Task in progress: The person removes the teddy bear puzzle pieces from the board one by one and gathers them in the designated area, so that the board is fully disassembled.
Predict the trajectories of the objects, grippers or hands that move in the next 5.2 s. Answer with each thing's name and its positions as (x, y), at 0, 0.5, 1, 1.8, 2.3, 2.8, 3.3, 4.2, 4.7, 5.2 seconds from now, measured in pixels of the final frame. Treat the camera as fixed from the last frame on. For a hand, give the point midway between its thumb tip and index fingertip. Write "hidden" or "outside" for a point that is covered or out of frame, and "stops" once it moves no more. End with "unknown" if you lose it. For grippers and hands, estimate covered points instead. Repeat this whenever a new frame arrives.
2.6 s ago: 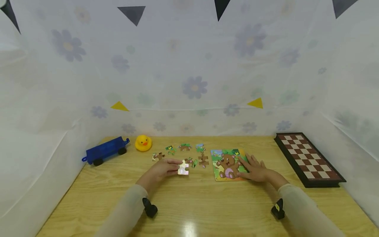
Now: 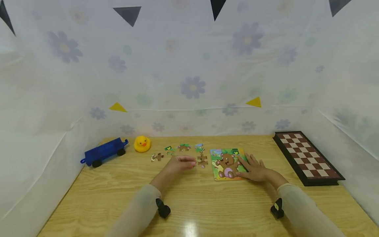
left hand: (196, 162) (215, 167) (226, 169) (228, 173) (227, 172) (229, 172) (229, 171) (232, 168) (231, 169) (230, 166)

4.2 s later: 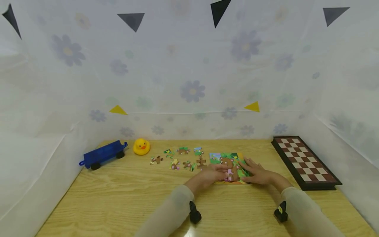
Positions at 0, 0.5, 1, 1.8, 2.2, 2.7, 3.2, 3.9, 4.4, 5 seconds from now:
puzzle piece with pink bear belly: (233, 176) (233, 175) (233, 175) (215, 173) (192, 170) (168, 170) (160, 170) stops
left hand: (231, 171) (230, 172) (229, 169) (211, 168) (189, 166) (165, 166) (156, 166) (153, 163) (157, 160) (178, 164)

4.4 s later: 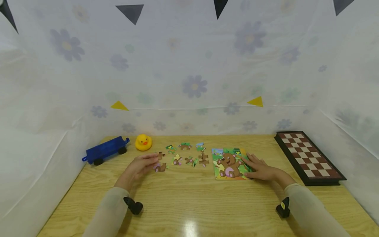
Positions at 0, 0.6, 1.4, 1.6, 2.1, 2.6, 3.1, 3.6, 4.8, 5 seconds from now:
left hand: (159, 156) (180, 160) (212, 165) (220, 166) (233, 167) (240, 167) (241, 166) (240, 165) (241, 164) (243, 164)

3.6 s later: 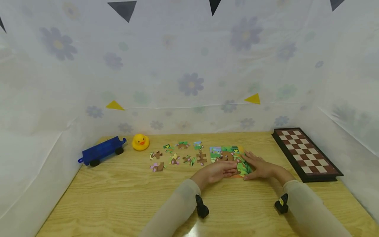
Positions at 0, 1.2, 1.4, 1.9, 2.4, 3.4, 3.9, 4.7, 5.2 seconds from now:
green leafy corner puzzle piece: (242, 170) (242, 170) (243, 171) (243, 170) (243, 170) (236, 169) (215, 170) (181, 174) (180, 173)
left hand: (238, 164) (239, 162) (241, 162) (242, 164) (242, 164) (233, 165) (214, 168) (180, 171) (180, 171)

